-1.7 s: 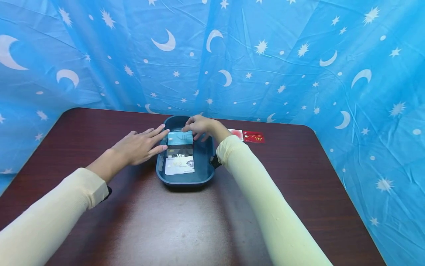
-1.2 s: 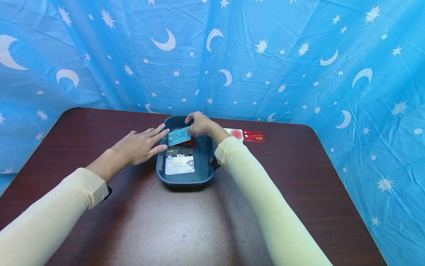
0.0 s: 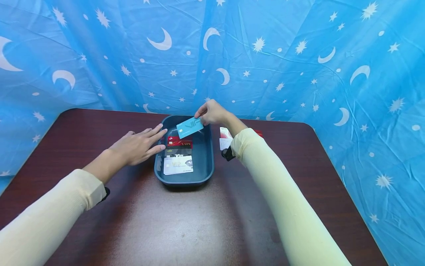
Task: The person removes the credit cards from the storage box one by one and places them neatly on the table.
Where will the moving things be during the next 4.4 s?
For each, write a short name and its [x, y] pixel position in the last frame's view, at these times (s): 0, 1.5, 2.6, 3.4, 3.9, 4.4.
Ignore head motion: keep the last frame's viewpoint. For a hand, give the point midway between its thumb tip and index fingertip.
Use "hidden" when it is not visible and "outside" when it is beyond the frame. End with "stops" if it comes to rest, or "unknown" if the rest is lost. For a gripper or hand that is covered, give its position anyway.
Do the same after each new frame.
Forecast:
light blue VIP card: [190, 127] [250, 137] [257, 146] stops
right hand: [194, 119] [253, 132] [260, 142] [259, 144] [252, 132] [229, 116]

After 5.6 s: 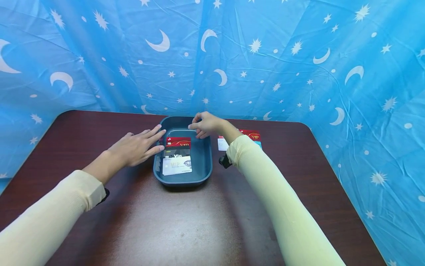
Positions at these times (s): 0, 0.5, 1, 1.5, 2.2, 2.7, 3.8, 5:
red VIP card: [179, 143] [179, 143] [179, 143] [177, 141] [178, 139] [179, 137] [206, 133] [232, 151]
right hand: [185, 126] [182, 130] [179, 132] [176, 131] [179, 132] [181, 129] [207, 124] [236, 145]

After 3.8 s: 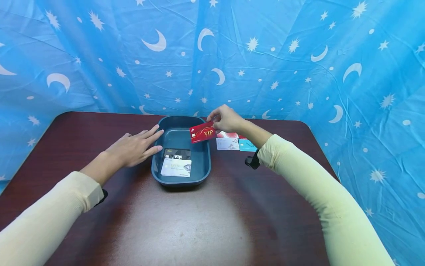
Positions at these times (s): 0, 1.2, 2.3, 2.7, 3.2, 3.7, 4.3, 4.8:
red VIP card: [203, 132] [230, 150] [231, 158] [231, 158] [231, 157] [228, 159] stops
right hand: [204, 124] [234, 144] [234, 154] [233, 154] [233, 153] [228, 141] [201, 132] [183, 145]

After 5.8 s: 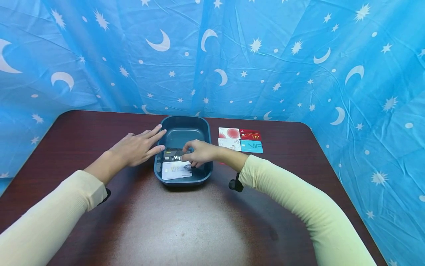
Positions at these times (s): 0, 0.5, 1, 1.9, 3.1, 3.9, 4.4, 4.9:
white VIP card with diamond: [177, 170] [176, 171] [175, 170] [174, 168] [186, 157] [214, 150] [237, 148] [249, 151]
right hand: [176, 156] [176, 156] [176, 156] [174, 157] [183, 146] [216, 145] [241, 143] [252, 147]

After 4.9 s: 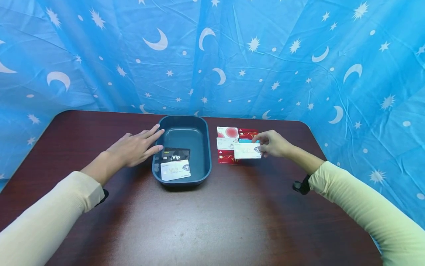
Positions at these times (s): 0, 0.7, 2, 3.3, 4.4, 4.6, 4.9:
white VIP card with diamond: [248, 151] [257, 158] [254, 159] [254, 155] stops
right hand: [250, 147] [259, 153] [257, 153] [190, 139] [175, 158] stops

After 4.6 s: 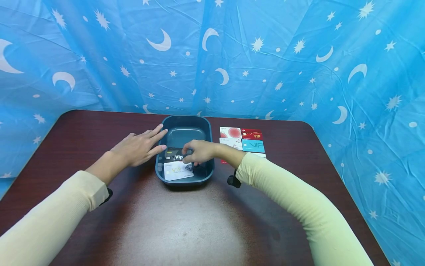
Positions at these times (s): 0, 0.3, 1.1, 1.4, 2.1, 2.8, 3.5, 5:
white VIP card with diamond: [179, 171] [178, 171] [178, 169] [178, 169] [178, 168] [177, 169] [181, 164] [235, 149]
right hand: [177, 159] [176, 159] [174, 156] [174, 154] [173, 153] [175, 157] [180, 153] [240, 147]

